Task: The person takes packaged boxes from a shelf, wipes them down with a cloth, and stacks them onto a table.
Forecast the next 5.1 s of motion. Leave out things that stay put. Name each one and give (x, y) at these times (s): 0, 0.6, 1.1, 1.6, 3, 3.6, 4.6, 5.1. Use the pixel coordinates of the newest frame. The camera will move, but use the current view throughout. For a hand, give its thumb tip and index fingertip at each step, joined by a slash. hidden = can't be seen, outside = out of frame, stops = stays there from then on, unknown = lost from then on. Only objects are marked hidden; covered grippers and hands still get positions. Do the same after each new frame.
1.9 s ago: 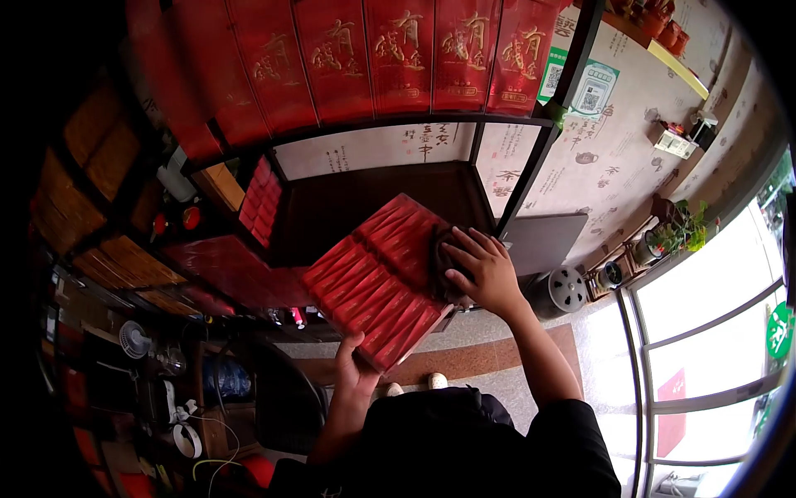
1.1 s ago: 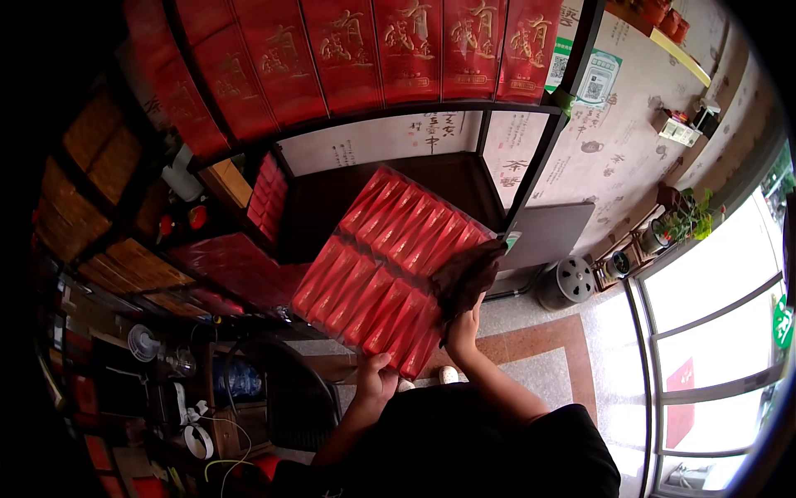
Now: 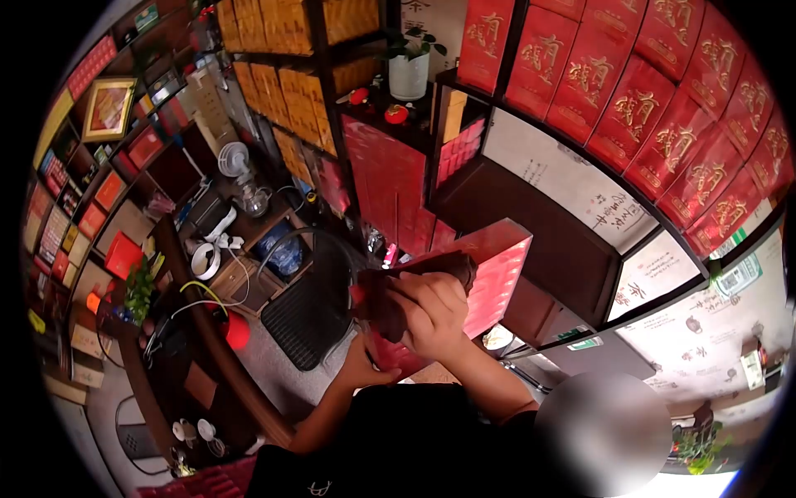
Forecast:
clear box of red tea packets: (463, 286) (310, 437) outside hidden hidden hidden hidden hidden
dark brown cloth: (396, 296) (377, 322) (289, 438) outside (398, 330) (491, 305) (508, 338) (529, 364)
clear box of red tea packets: hidden (479, 273) (479, 273) (479, 273) (479, 273) (479, 273) (501, 305) (540, 346)
left hand: (400, 374)/(388, 329) (361, 476)/(319, 445) outside unknown
right hand: (398, 314)/(390, 288) (362, 342)/(366, 286) (262, 435)/(238, 404) outside/(138, 495) (417, 317)/(385, 313) (512, 300)/(512, 291) (506, 341)/(514, 327) (457, 357)/(467, 347)

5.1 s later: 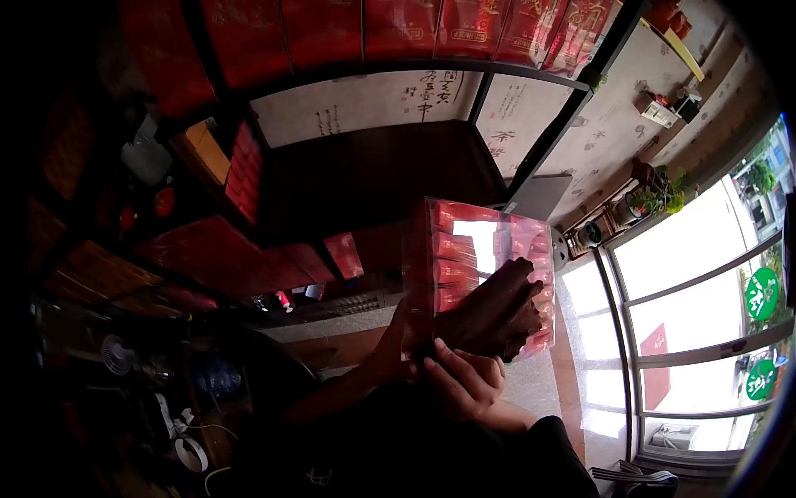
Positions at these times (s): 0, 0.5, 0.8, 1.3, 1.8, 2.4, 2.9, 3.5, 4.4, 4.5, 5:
dark brown cloth: (491, 314) (386, 244) (393, 218) (344, 244) (373, 256) (421, 271) (484, 220) (459, 237) (398, 189) (433, 179) (474, 215)
clear box of red tea packets: (479, 276) (386, 224) (375, 224) (402, 226) (397, 225) (411, 230) (401, 237) (406, 236) (396, 244) stops
left hand: (419, 360)/(418, 282) (326, 274)/(363, 255) (328, 272)/(347, 252) (378, 302)/(361, 274) (338, 287)/(365, 267) (370, 286)/(374, 268) (373, 293)/(370, 274) (367, 293)/(369, 275) (364, 295)/(358, 275) (365, 295)/(358, 274) (365, 298)/(363, 279)
right hand: (427, 369)/(427, 357) (378, 316)/(352, 291) (422, 172)/(417, 156) (344, 282)/(320, 248) (370, 317)/(352, 278) (418, 321)/(408, 290) (492, 237)/(481, 216) (463, 264)/(456, 237) (358, 208)/(350, 175) (389, 175)/(394, 143) (473, 223)/(486, 201)

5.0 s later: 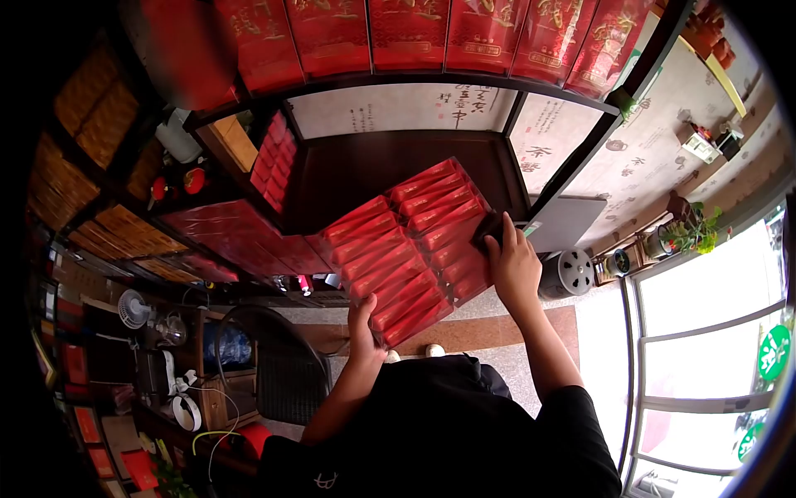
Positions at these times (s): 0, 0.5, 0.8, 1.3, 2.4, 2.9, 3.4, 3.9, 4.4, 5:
dark brown cloth: (490, 232) (371, 276) (393, 224) (473, 216) (504, 150) (460, 188) (362, 257) (532, 203) (429, 243) (448, 220)
clear box of red tea packets: (414, 249) (420, 247) (416, 253) (415, 253) (417, 210) (436, 207) (445, 200) (432, 228) (432, 234) (428, 239)
left hand: (370, 297)/(373, 278) (325, 301)/(357, 276) (352, 295)/(368, 279) (365, 300)/(369, 281) (387, 267)/(361, 216) (394, 270)/(366, 228) (377, 258)/(361, 226) (381, 277)/(386, 247) (403, 304)/(389, 266) (405, 310)/(389, 274)
right hand: (488, 239)/(505, 218) (355, 319)/(340, 283) (358, 243)/(351, 207) (469, 225)/(485, 194) (486, 169)/(494, 154) (447, 218)/(458, 182) (330, 298)/(327, 261) (558, 177)/(541, 169) (422, 272)/(418, 244) (422, 240)/(418, 200)

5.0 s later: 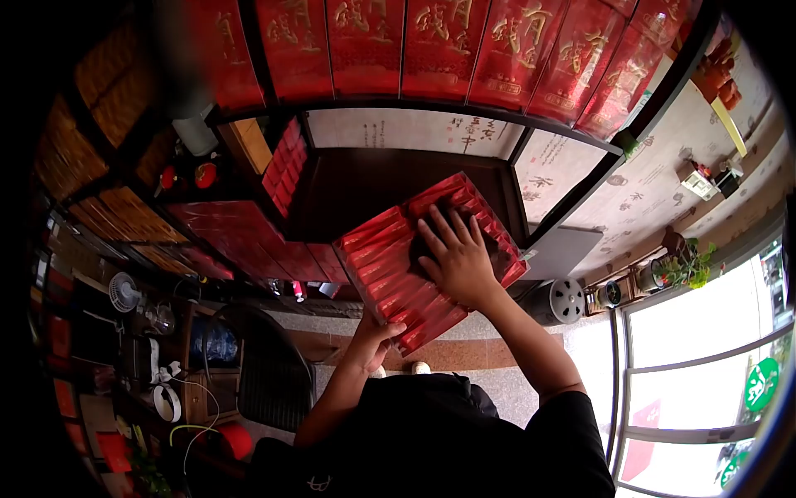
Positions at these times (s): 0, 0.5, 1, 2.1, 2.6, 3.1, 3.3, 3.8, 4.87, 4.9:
dark brown cloth: (450, 243) (408, 226) (442, 245) (458, 260) (404, 301) (424, 270) (387, 264) (453, 189) (429, 274) (433, 269)
left hand: (401, 325)/(387, 289) (404, 327)/(395, 295) (378, 305)/(391, 291) (377, 300)/(386, 282) (360, 299)/(386, 288) (401, 328)/(390, 286) stops
right hand: (424, 259)/(423, 220) (392, 231)/(382, 207) (407, 259)/(407, 222) (454, 289)/(452, 253) (394, 348)/(385, 310) (405, 304)/(393, 276) (367, 291)/(354, 263) (441, 186)/(452, 164) (414, 299)/(408, 266) (414, 295)/(408, 261)

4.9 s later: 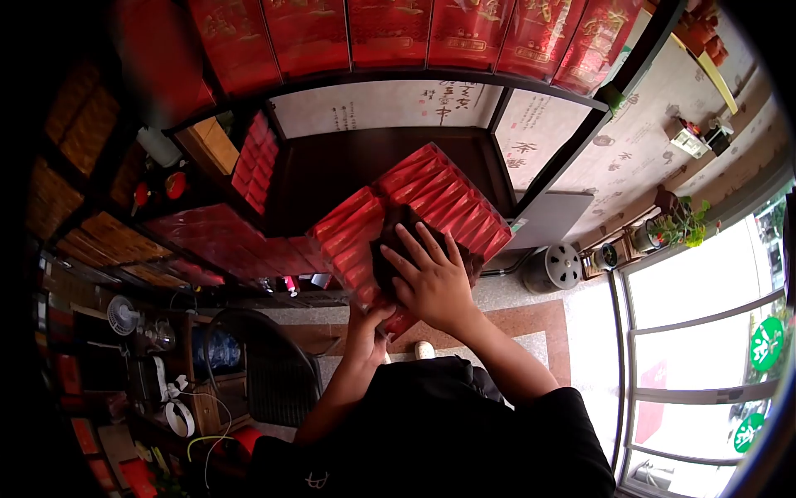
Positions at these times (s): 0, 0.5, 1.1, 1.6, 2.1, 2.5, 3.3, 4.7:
dark brown cloth: (417, 249) (463, 188) (399, 277) (374, 218) (472, 189) (506, 258) (488, 272) (446, 261)
clear box of red tea packets: (408, 237) (408, 238) (411, 238) (409, 242) (418, 248) (420, 245) (390, 267) (407, 291)
left hand: (390, 310)/(371, 280) (394, 305)/(374, 277) (326, 292)/(367, 271) (366, 303)/(367, 286) (373, 304)/(377, 286) (366, 297)/(372, 280) (321, 332)/(299, 291) (398, 330)/(362, 293)
right hand: (400, 278)/(389, 244) (456, 175)/(470, 177) (378, 313)/(370, 275) (339, 229)/(333, 195) (465, 190)/(478, 165) (506, 248)/(508, 236) (504, 262)/(492, 247) (433, 285)/(441, 262)

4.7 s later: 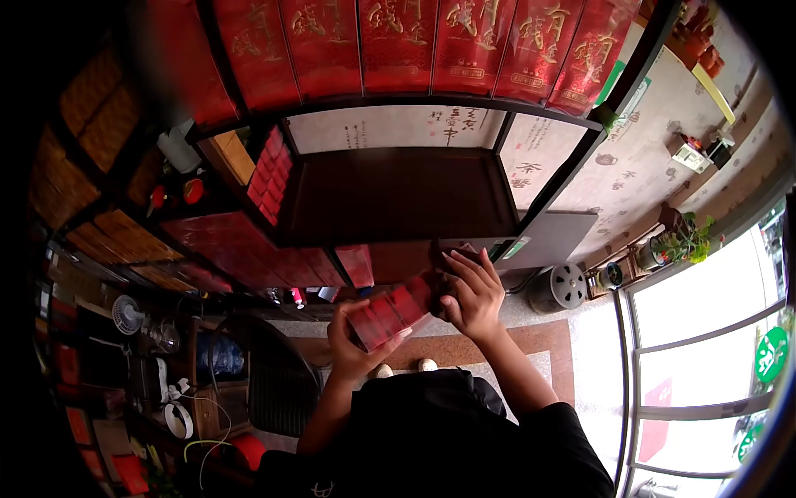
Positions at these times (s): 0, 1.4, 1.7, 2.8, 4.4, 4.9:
dark brown cloth: (448, 274) (423, 320) (442, 258) (441, 207) (426, 211) (406, 244)
clear box of red tea packets: (410, 301) (398, 271) (396, 257) (429, 216) (424, 220) (422, 218)
left hand: (401, 339)/(367, 302) (316, 333)/(316, 297) (314, 307)/(324, 283) (375, 274)/(385, 261) outside (354, 257)/(376, 245)
right hand: (435, 296)/(443, 275) (414, 346)/(407, 323) (407, 271)/(420, 236) (398, 211)/(410, 185) (410, 226)/(412, 196) (385, 263)/(379, 227)

